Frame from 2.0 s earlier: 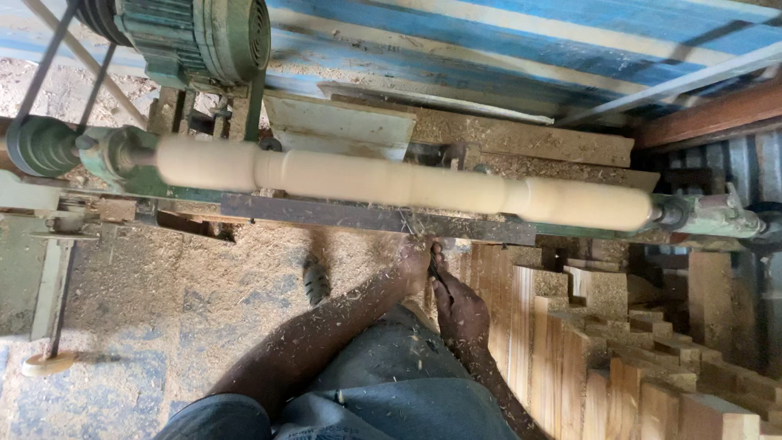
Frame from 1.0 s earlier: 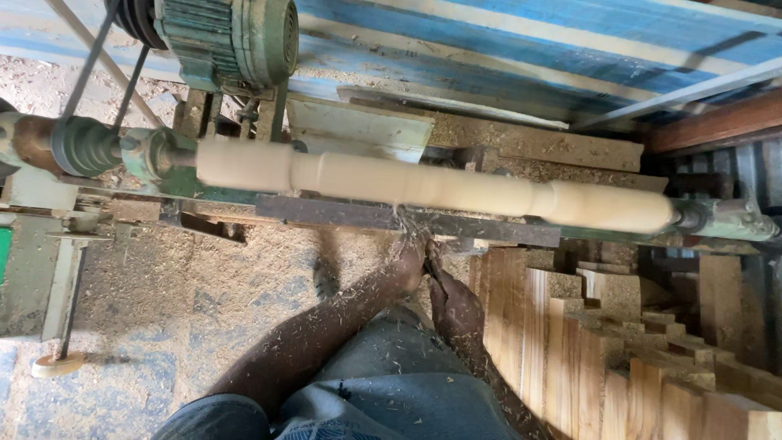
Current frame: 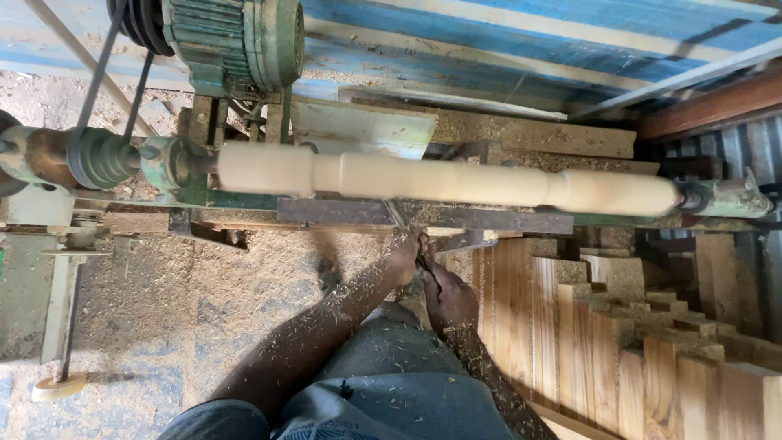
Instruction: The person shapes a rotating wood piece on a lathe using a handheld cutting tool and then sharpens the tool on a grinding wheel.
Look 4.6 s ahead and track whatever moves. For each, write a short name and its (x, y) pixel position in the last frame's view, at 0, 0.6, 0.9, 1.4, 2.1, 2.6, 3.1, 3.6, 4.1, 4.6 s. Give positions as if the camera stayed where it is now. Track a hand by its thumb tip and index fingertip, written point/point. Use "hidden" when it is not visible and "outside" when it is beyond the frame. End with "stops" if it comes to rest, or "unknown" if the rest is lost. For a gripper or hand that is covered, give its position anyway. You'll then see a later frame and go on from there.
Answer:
metal woodturning chisel: (417, 249) (400, 250) (390, 249) (382, 250) (486, 262) (556, 259) (544, 252) (536, 250) (515, 246) (501, 246)
left hand: (422, 230)/(429, 239) (411, 231)/(413, 232) (403, 231)/(405, 237) (391, 227)/(394, 238) (494, 251)/(496, 265) (547, 240)/(552, 254) (528, 241)/(533, 248) (515, 238)/(520, 244) (501, 234)/(508, 240) (490, 233)/(497, 238)
right hand: (428, 274)/(425, 264) (407, 279)/(406, 260) (386, 290)/(391, 260) (389, 277)/(388, 263) (498, 289)/(499, 277) (590, 277)/(591, 262) (580, 271)/(575, 265) (572, 269)/(567, 262) (552, 266)/(546, 256) (535, 265)/(528, 252)

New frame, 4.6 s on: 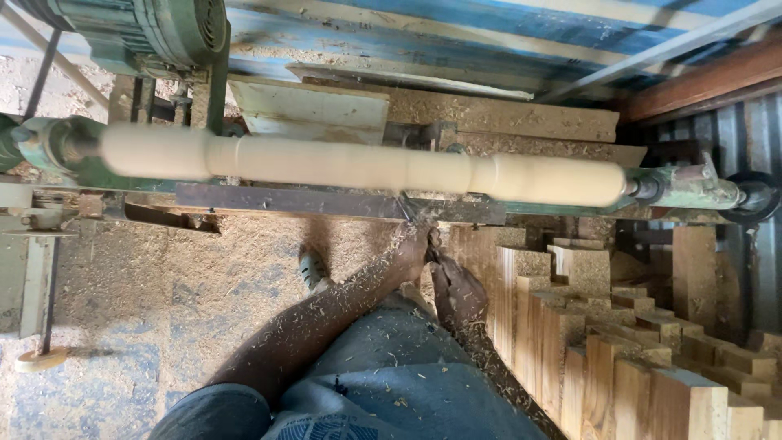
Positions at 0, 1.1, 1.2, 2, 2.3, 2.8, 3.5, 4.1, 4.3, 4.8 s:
metal woodturning chisel: (425, 242) (393, 246) (391, 246) (362, 250) (364, 252) (360, 245) (342, 244) (319, 243) (315, 244) (299, 242)
left hand: (429, 226)/(436, 232) (396, 235)/(407, 239) (395, 236)/(407, 240) (371, 237)/(381, 243) (369, 236)/(378, 242) (366, 232)/(374, 238) (346, 231)/(353, 239) (331, 230)/(337, 238) (327, 228)/(334, 237) (318, 225)/(324, 234)
right hand: (436, 266)/(436, 250) (398, 269)/(399, 254) (396, 269)/(397, 253) (374, 285)/(374, 269) (374, 281)/(373, 267) (367, 282)/(368, 264) (351, 282)/(347, 262) (336, 281)/(312, 270) (330, 283)/(313, 268) (287, 275)/(294, 258)

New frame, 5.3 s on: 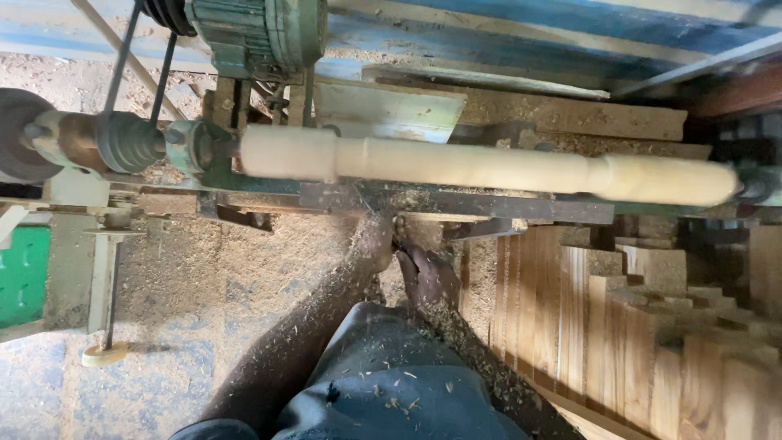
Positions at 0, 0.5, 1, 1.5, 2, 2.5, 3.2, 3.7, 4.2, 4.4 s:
metal woodturning chisel: (390, 237) (527, 253) (601, 255) (579, 253) (570, 250) (560, 247) (542, 243) (517, 243) (505, 243) (503, 243)
left hand: (397, 216)/(402, 226) (524, 235)/(528, 244) (584, 234)/(587, 244) (557, 238)/(560, 247) (549, 237)/(551, 245) (543, 232)/(545, 241) (524, 227)/(526, 236) (512, 227)/(514, 236) (503, 229)/(505, 237) (500, 229)/(501, 238)
right hand: (407, 257)/(407, 240) (545, 277)/(547, 259) (650, 275)/(648, 256) (626, 274)/(618, 259) (613, 270)/(606, 257) (607, 266)/(599, 255) (580, 264)/(577, 248) (535, 274)/(528, 260) (522, 274)/(515, 260) (521, 276)/(515, 261)

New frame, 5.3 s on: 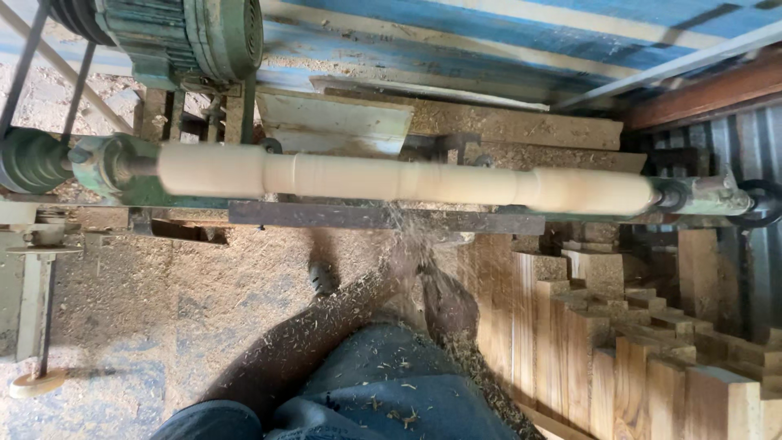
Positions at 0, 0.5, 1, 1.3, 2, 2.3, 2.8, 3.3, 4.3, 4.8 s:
metal woodturning chisel: (419, 254) (405, 256) (385, 258) (378, 257) (358, 257) (352, 259) (343, 259) (353, 269) (508, 260) (502, 260)
left hand: (423, 242)/(424, 251) (410, 244)/(410, 253) (395, 246)/(396, 256) (390, 246)/(391, 255) (372, 243)/(374, 252) (363, 242)/(365, 251) (350, 239)/(353, 247) (357, 245)/(361, 256) (505, 236)/(508, 244) (484, 253)/(491, 251)
right hand: (427, 290)/(425, 274) (411, 291)/(411, 276) (393, 298)/(389, 276) (385, 296)/(382, 273) (360, 292)/(362, 281) (354, 304)/(360, 285) (351, 310)/(355, 277) (365, 295)/(364, 279) (528, 282)/(532, 263) (533, 277)/(532, 263)

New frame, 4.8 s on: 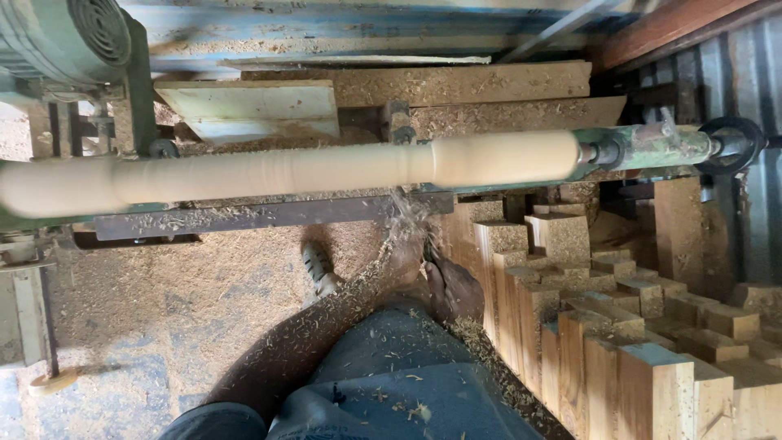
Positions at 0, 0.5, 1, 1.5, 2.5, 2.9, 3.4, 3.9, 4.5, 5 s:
metal woodturning chisel: (420, 242) (414, 242) (403, 242) (390, 242) (350, 245) (357, 249) (354, 247) (359, 248) (334, 248) (296, 257)
left hand: (415, 234)/(426, 230) (411, 237)/(421, 233) (400, 239)/(411, 234) (389, 238)/(399, 233) (358, 240)/(370, 233) (363, 241)/(376, 233) (361, 243)/(373, 234) (355, 244)/(368, 232) (322, 245)/(336, 230) (306, 248)/(323, 234)
right hand: (429, 264)/(430, 247) (432, 267)/(413, 269) (416, 278)/(416, 260) (398, 270)/(399, 260) (357, 274)/(357, 260) (349, 286)/(350, 263) (350, 275)/(352, 262) (371, 287)/(372, 275) (354, 295)/(346, 290) (288, 283)/(295, 269)

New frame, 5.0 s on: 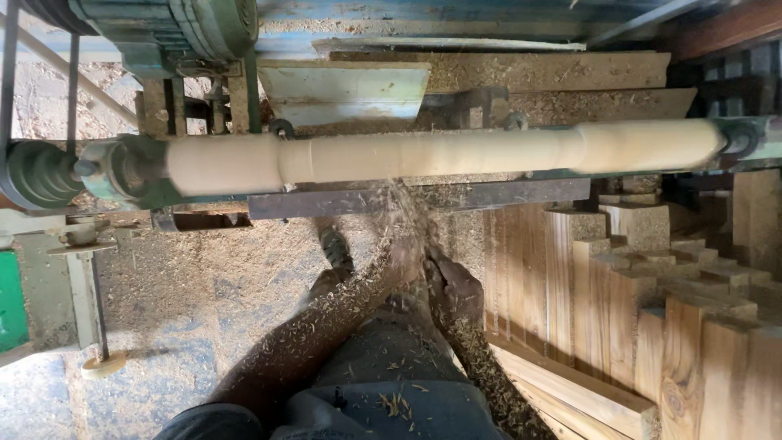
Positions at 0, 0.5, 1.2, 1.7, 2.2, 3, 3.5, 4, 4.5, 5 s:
metal woodturning chisel: (422, 240) (402, 240) (381, 241) (366, 242) (358, 242) (547, 232) (562, 227) (534, 228) (514, 231) (511, 231)
left hand: (422, 232)/(428, 218) (405, 233)/(412, 218) (382, 233)/(391, 216) (370, 235)/(379, 215) (347, 251)/(365, 219) (555, 218)/(556, 219) (548, 202)/(549, 210) (522, 223)/(527, 213) (506, 222)/(511, 219) (495, 222)/(501, 218)
right hand: (440, 264)/(441, 250) (406, 264)/(406, 247) (378, 266)/(380, 256) (359, 268)/(360, 258) (377, 272)/(374, 255) (563, 268)/(562, 249) (596, 248)/(595, 227) (566, 246)/(563, 232) (550, 263)/(547, 247) (542, 253)/(541, 237)

